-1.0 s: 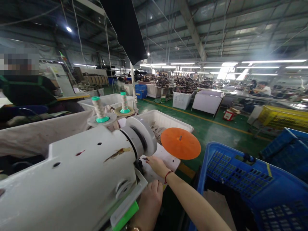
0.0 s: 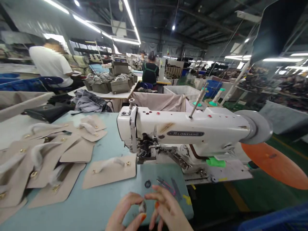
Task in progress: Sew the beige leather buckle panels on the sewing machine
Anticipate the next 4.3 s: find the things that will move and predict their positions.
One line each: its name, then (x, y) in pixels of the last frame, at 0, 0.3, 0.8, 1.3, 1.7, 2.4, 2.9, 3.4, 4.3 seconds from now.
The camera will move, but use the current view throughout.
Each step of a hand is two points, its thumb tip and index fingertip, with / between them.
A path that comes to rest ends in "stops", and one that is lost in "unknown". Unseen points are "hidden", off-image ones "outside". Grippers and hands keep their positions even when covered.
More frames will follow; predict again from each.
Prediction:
small bobbin of pale thread: (142, 207) (135, 208) (127, 223) (124, 220) (123, 219) (147, 184) (147, 186) (136, 202) (131, 223)
round dark metal bobbin case: (148, 184) (148, 184) (148, 184) (148, 184) (148, 184) (148, 187) (148, 188) (139, 203) (134, 224)
left hand: (142, 213)/(143, 204) (135, 209)/(137, 208) (124, 228)/(129, 218) (123, 226)/(123, 217) (122, 222)/(123, 218) (124, 204)/(128, 201) (132, 203)/(135, 205) (137, 201)/(140, 199) (134, 222)/(135, 224)
right hand: (156, 201)/(152, 188) (140, 219)/(141, 201) (134, 213)/(134, 220) (129, 223)/(129, 220) (127, 228)/(128, 208) (150, 186)/(149, 184) (150, 189)/(148, 184) (139, 209)/(137, 199) (135, 209)/(138, 212)

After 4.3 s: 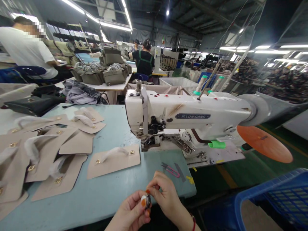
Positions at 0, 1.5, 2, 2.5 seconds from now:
small bobbin of pale thread: (145, 201) (148, 163) hidden hidden
round dark metal bobbin case: (148, 201) (149, 164) hidden hidden
left hand: (148, 200)/(148, 201) (133, 182)/(134, 179) unknown
right hand: (148, 188)/(149, 192) (149, 166)/(149, 166) (152, 143)/(150, 145) (148, 142)/(149, 143)

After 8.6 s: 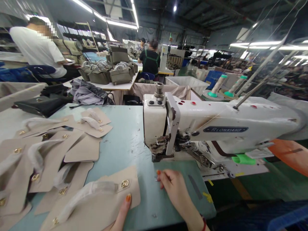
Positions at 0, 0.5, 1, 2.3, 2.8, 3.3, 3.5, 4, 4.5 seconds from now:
beige leather panel with handle and gold buckles: (94, 204) (119, 197) (116, 192) hidden (134, 194) (132, 189) (130, 186) (120, 183) (120, 178)
pink thread snips: (159, 179) (169, 178) (164, 179) hidden (177, 177) stops
left hand: (127, 191)/(129, 188) (144, 192)/(142, 185) (132, 188)/(132, 176) unknown
right hand: (158, 169)/(158, 180) (151, 181)/(151, 191) (166, 180)/(164, 179) (158, 181)/(151, 187) (165, 177)/(158, 186) (157, 177)/(158, 188) (155, 176)/(153, 185) (156, 170)/(150, 175) (150, 167)/(148, 173)

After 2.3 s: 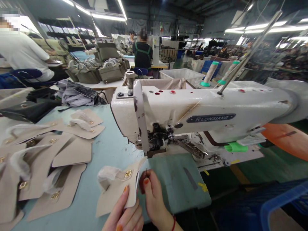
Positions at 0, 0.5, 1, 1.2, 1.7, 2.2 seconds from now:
beige leather panel with handle and gold buckles: hidden (124, 192) (124, 187) (121, 185) (110, 182) (111, 177)
right hand: (148, 177)/(143, 183) (156, 173)/(150, 182) (149, 173)/(151, 183) (147, 172)/(145, 181) (148, 166)/(142, 171) (142, 164)/(140, 170)

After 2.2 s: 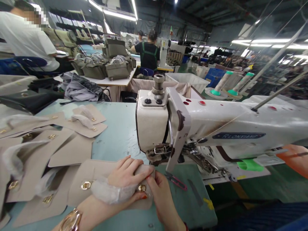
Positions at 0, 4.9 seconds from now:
beige leather panel with handle and gold buckles: (112, 186) (115, 170)
left hand: (142, 192)/(151, 168) (145, 163)/(141, 164)
right hand: (147, 173)/(144, 179) (152, 163)/(150, 176)

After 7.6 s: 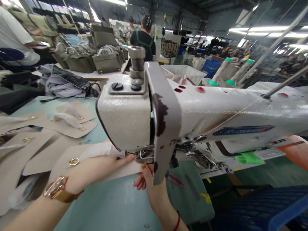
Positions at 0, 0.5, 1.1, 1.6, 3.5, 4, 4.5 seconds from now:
beige leather panel with handle and gold buckles: (99, 164) (99, 161) (105, 169) (99, 168) (109, 206) (113, 198) (119, 205)
right hand: (144, 163)/(138, 178) (144, 158)/(136, 171) (141, 159)/(137, 173) (142, 165)/(137, 176) (149, 169)/(144, 174) (137, 163)/(135, 179) (138, 165)/(140, 179)

